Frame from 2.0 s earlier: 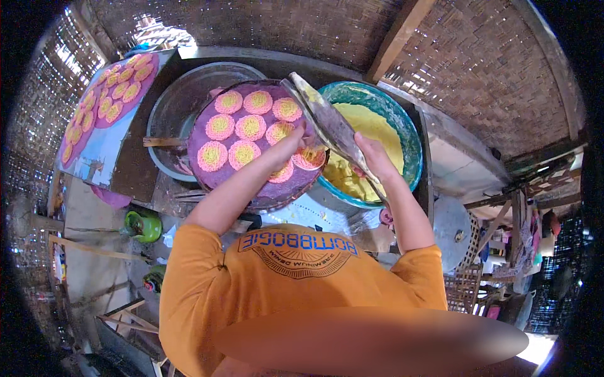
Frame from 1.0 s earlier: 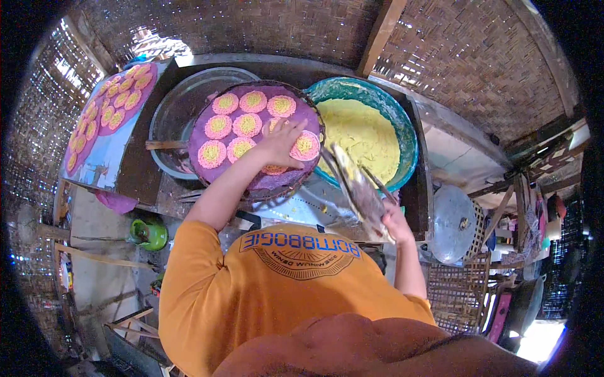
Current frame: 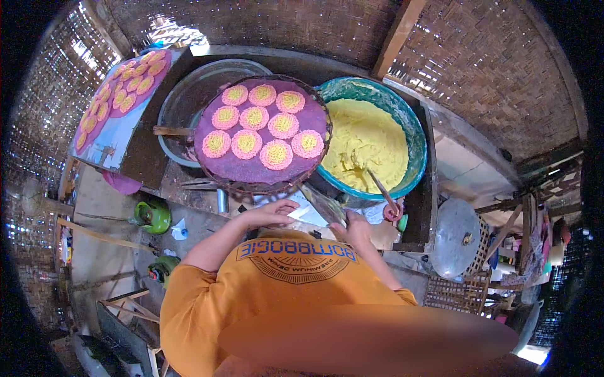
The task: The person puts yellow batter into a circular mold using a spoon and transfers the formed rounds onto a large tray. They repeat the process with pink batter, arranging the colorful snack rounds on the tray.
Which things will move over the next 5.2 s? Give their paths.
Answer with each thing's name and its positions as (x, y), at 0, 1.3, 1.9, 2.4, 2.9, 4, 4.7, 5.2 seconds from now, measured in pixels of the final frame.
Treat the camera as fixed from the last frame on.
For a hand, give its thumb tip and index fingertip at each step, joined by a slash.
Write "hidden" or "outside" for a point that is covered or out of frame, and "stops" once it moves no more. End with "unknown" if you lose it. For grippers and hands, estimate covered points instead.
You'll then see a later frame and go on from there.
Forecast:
white plastic ring mold: (300, 211) (315, 140) (311, 143) (312, 171) (294, 206) stops
purple mat with pink and yellow rounds: (261, 131) (261, 131) (261, 131) (261, 131) (264, 133) (266, 125) (113, 115) (104, 125)
left hand: (292, 225)/(300, 207) (231, 204)/(228, 163) (232, 201)/(230, 160) (211, 189)/(206, 164) (199, 139)/(195, 137) (200, 113)/(195, 115) (78, 125)/(77, 127) (134, 166)/(135, 173)
right hand: (335, 223)/(348, 209) (324, 152)/(320, 148) (322, 156)/(317, 150) (332, 185)/(327, 180) (303, 213)/(301, 209) (315, 96)/(321, 95) (143, 71)/(147, 71) (161, 103)/(164, 98)

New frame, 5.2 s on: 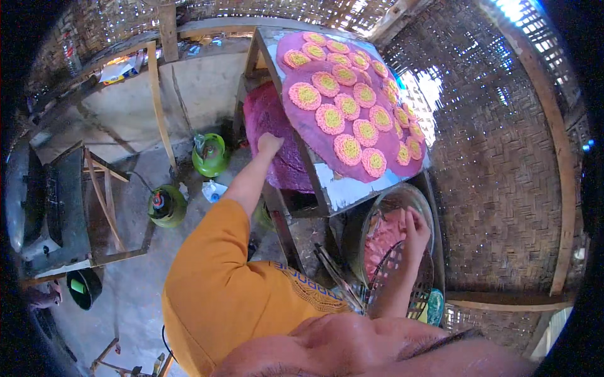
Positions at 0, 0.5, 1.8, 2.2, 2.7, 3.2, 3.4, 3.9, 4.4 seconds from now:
plain purple round mat: (278, 139) (260, 136) (411, 272) (394, 274) (393, 276) (396, 291) (399, 301) stops
round woven bamboo tray: (401, 283) (400, 286) (391, 297) (394, 280) (392, 278) (395, 291) (396, 300) stops
wooden dough press with pink batter: (338, 278) (338, 278) (338, 278) (338, 278) (338, 278) (338, 278) (332, 271) (327, 271) (308, 257)
left hand: (282, 138)/(270, 138) (215, 122)/(223, 117) (389, 265)/(385, 261) (375, 263)/(377, 247) (374, 266)/(378, 247) (360, 289)/(349, 289) (329, 281)/(317, 267) (325, 282)/(319, 269) (299, 266)/(299, 252)
right hand: (408, 213)/(409, 207) (401, 254)/(402, 248) (429, 301)/(438, 298) (417, 302)/(426, 298) (401, 318)/(411, 315) (401, 337)/(407, 336) (356, 337)/(357, 332) (339, 328)/(342, 323) (349, 340)/(350, 337)

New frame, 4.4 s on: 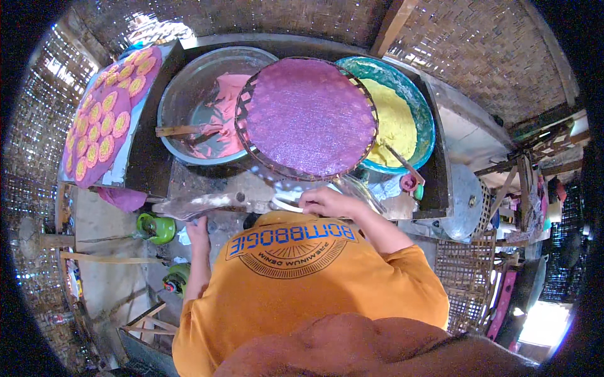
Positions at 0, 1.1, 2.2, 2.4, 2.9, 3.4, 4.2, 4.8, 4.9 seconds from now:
white plastic ring mold: (291, 202) (324, 151) stops
wooden dough press with pink batter: (200, 205) (246, 104) (92, 175) (112, 192) (121, 190) (119, 187) (119, 185) (156, 162) (168, 155)
flat wooden spatula: (181, 130) (181, 130) (181, 130) (180, 133) (243, 141) (250, 145) (230, 147) (234, 104) (231, 109)
left hand: (201, 217)/(195, 210) (252, 129)/(248, 119) (80, 214)/(78, 199) (94, 213)/(95, 199) (103, 207)/(106, 194) (99, 210)/(102, 193) (104, 194)/(104, 182) (151, 155)/(145, 140) (162, 151)/(154, 136)
right hand: (307, 212)/(306, 209) (227, 122)/(209, 83) (151, 117)/(153, 101) (176, 125)/(181, 129) (233, 144)/(233, 136) (245, 154)/(247, 150) (228, 152)/(225, 152) (250, 121)/(241, 120) (248, 126)/(238, 128)

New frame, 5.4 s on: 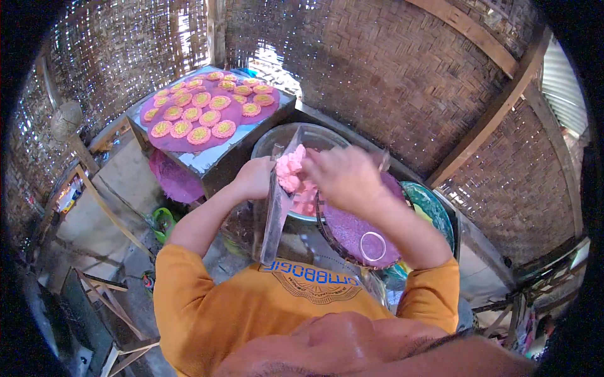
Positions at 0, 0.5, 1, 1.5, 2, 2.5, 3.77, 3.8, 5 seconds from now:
wooden dough press with pink batter: (279, 193) (271, 183) (278, 185) (260, 174) (281, 182) (275, 183) (264, 168) (268, 169) (203, 162)
flat wooden spatula: (340, 168) (358, 160) (332, 171) (344, 162) (340, 167) (333, 174) (321, 165) (324, 157) (303, 195)
left hand: (283, 185)/(278, 173) (271, 175)/(267, 165) (278, 177)/(273, 169) (274, 168)/(274, 157) (281, 177)/(275, 162) (276, 177)/(271, 164) (270, 149)/(273, 145) (275, 154)/(276, 147) (194, 160)/(198, 153)
right hand: (326, 180)/(316, 162) (362, 172)/(361, 152) (333, 179)/(325, 167) (358, 174)/(362, 158) (350, 176)/(350, 164) (332, 183)/(325, 167) (319, 182)/(324, 171) (322, 173)/(328, 162) (304, 193)/(300, 188)

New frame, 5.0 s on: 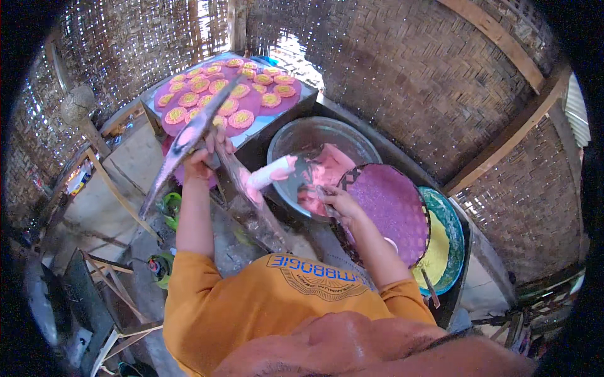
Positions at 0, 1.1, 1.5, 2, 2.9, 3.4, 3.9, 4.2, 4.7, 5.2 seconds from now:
wooden dough press with pink batter: (217, 156) (381, 215) (381, 214) (420, 238) (414, 246) (414, 235) (408, 244) (424, 225) hidden hidden
flat wooden spatula: (319, 193) (304, 196) (298, 197) stops
left hand: (207, 153)/(212, 145) (359, 225)/(367, 204) (372, 234)/(377, 213) (405, 184)/(449, 144) (390, 172)/(405, 178) (389, 160)/(402, 169) (382, 168)/(395, 179) (397, 170)/(417, 177) unknown
right hand: (321, 191)/(317, 186) (385, 257)/(418, 218) (379, 251)/(409, 214) (447, 284)/(399, 263) (440, 279)/(415, 274) (434, 265)/(419, 260) (425, 279)/(411, 266) (433, 258)/(422, 244) (396, 253)/(398, 256) (394, 255)/(395, 259)

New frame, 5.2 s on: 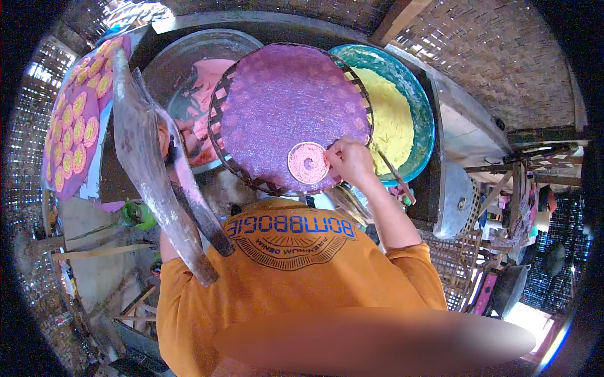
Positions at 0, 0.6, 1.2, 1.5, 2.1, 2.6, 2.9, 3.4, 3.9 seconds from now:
white plastic ring mold: (309, 162) (309, 161) (307, 162) (309, 160) (310, 161) (317, 162) (302, 152) (273, 148) hidden
wooden dough press with pink batter: hidden hidden hidden hidden hidden (158, 162) (158, 159) (154, 162) (233, 109)
right hand: (329, 154)/(333, 157) (330, 153)/(335, 155) (329, 154)/(334, 155) (329, 150)/(336, 151) (329, 153)/(337, 151) (338, 155)/(344, 154) (325, 146)/(330, 147) (293, 135)/(300, 136) (285, 149)/(266, 160)

